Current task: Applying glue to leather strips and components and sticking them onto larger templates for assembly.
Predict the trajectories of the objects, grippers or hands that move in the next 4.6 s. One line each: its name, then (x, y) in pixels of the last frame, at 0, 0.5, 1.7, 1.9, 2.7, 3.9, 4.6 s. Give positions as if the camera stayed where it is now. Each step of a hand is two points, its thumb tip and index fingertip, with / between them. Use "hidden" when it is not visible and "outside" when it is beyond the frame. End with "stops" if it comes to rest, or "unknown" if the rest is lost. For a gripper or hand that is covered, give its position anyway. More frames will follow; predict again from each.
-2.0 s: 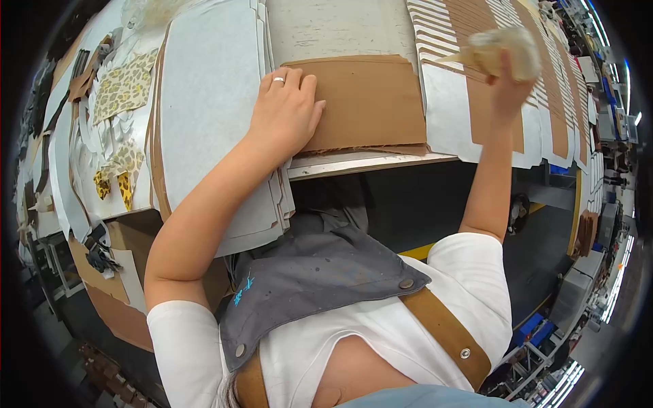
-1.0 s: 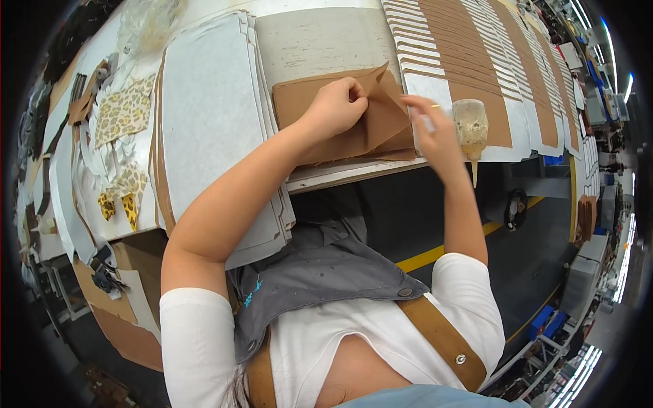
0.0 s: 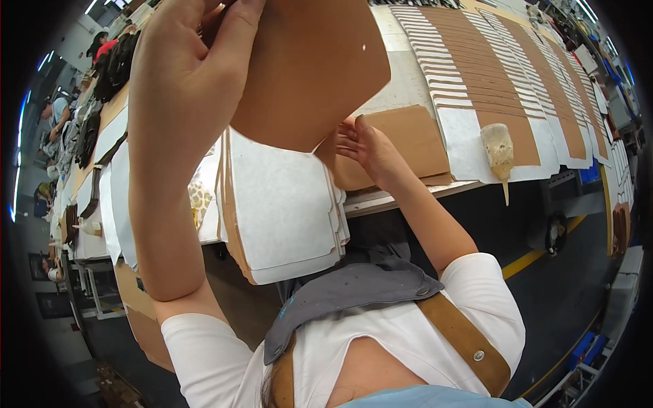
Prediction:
brown leather rectangle: (306, 66) (218, 95) (192, 94) (198, 91) (251, 131) (268, 159) (269, 160)
brown leather rectangle: (393, 143) (360, 149) (389, 142) (388, 143) stops
left hand: outside (159, 11)/outside (135, 26)/(143, 0) (140, 23)/outside (170, 130)/(164, 125) (289, 219)/(279, 192) (287, 219)/(278, 191)
right hand: (354, 115)/(330, 119) (304, 186)/(300, 145) (375, 175)/(360, 149) (372, 181)/(360, 154) (318, 115)/(309, 113) (259, 108)/(254, 107) (259, 111)/(254, 108)

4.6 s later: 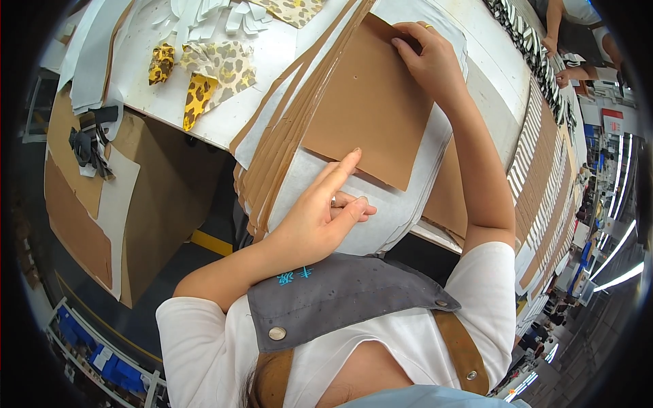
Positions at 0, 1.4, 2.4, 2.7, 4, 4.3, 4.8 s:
left hand: (360, 203)/(358, 152) (357, 198)/(355, 152) (355, 204)/(361, 162) (360, 207)/(377, 168) (354, 185)/(362, 144) (366, 205)/(377, 165) unknown
right hand: (399, 41)/(394, 31) (398, 44)/(393, 30) (376, 106)/(362, 90) (379, 102)/(366, 88) (439, 47)/(445, 32) (529, 213)/(538, 221) (508, 230)/(512, 239)

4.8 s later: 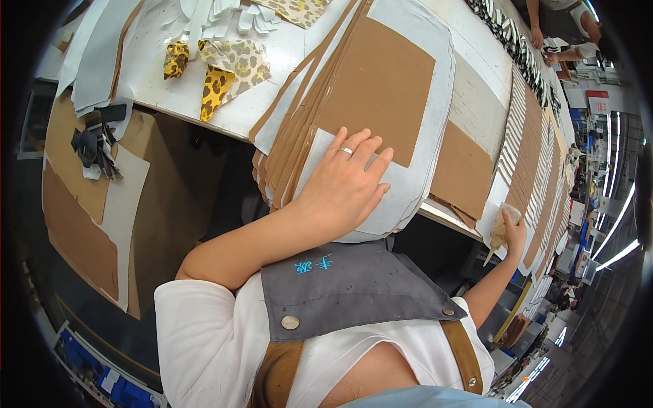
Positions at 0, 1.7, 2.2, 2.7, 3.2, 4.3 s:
translucent glue squeeze bottle: (502, 226) (431, 3) (430, 3) (425, 4) (419, 15) (396, 58)
right hand: (506, 209)/(511, 219) outside outside outside outside/(429, 1) (410, 52)/(406, 46)

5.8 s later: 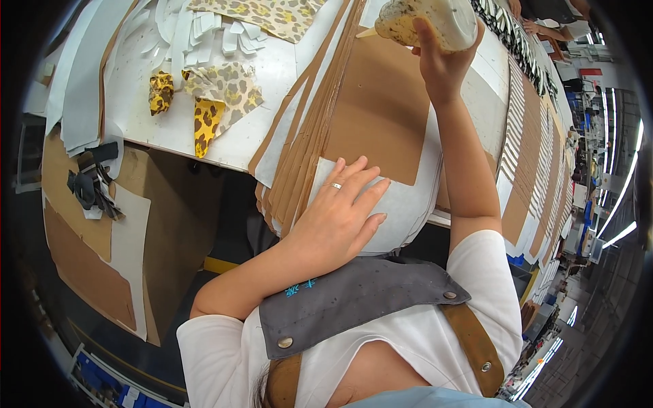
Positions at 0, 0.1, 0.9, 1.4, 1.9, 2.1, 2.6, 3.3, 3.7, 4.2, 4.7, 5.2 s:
translucent glue squeeze bottle: (423, 22) (424, 17) (416, 28) (408, 59) (420, 78) (524, 98) (497, 204) (471, 179) (486, 186) stops
brown leather rectangle: (379, 103) (379, 103) (379, 103) (379, 103) (379, 103) (379, 103) (379, 103) (379, 103) (379, 103) (375, 105) (370, 154) (509, 165)
large white template with brown edge: (401, 198) (401, 198) (401, 198) (401, 198) (401, 198) (401, 198) (401, 198) (401, 198) (380, 191) (365, 176) (376, 229) (489, 182)
right hand: (420, 17)/(454, 3) (416, 15)/(455, 1) (427, 13)/(426, 4) (420, 46)/(416, 41) (441, 62)/(403, 56) (544, 96)/(515, 72) (500, 187)/(507, 176) (489, 166)/(482, 157) (507, 182)/(509, 166) (461, 206)/(453, 194) (462, 116)/(423, 120) (548, 208)/(556, 204)

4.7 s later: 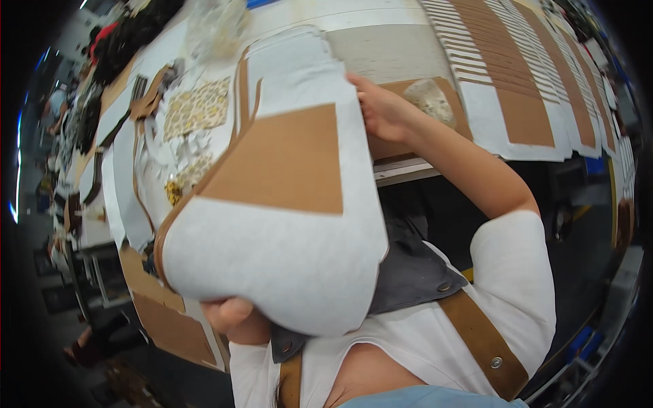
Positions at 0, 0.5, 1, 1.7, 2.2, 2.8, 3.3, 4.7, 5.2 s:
brown leather rectangle: (281, 161) (441, 69) (522, 126) (521, 127) (515, 130) stops
large white template with brown edge: (281, 209) (405, 102) (508, 131) (505, 133) (499, 133) stops
left hand: (235, 287)/(217, 229) (311, 122)/(318, 117) (479, 113)/(471, 103) (479, 115)/(459, 98) (428, 160)/(435, 140) (322, 165)/(327, 153) (328, 171)/(333, 155) (332, 177)/(338, 160) (336, 178)/(340, 160)
right hand: (343, 75)/(329, 104) (532, 71)/(542, 60) (560, 150)/(572, 146) (569, 153)/(575, 163) (543, 107)/(540, 99) (504, 82)/(499, 79) (493, 73)/(483, 66) (468, 33)/(457, 17) (461, 26)/(449, 9)

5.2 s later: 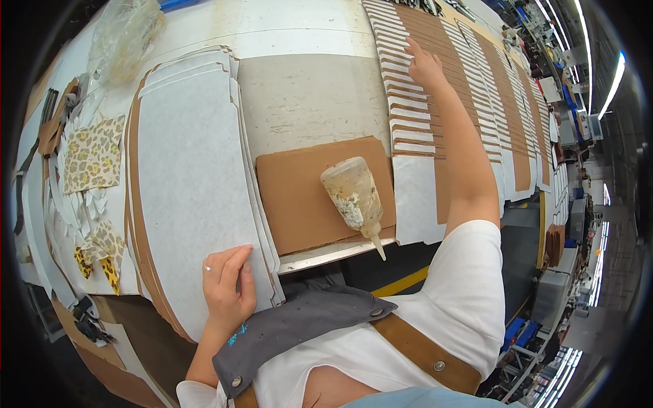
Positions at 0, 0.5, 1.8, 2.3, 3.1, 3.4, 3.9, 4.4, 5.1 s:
large white template with brown edge: (196, 189) (196, 189) (196, 189) (196, 189) (196, 189) (196, 189) (213, 205) (228, 184) (250, 178)
left hand: (244, 266)/(247, 250) (245, 267)/(248, 251) (243, 272)/(250, 254) (244, 269)/(251, 252) (260, 280)/(271, 268) (240, 301)/(229, 279) (184, 276)/(161, 252) (177, 279)/(169, 268) (178, 293)/(173, 283)
right hand: (414, 62)/(407, 39) (409, 54)/(402, 31) (396, 36)/(394, 15) (393, 28)/(393, 8) (397, 86)/(393, 84) (313, 155)/(305, 129) (244, 149)/(251, 116) (222, 74)/(230, 46) (246, 37)/(239, 20)

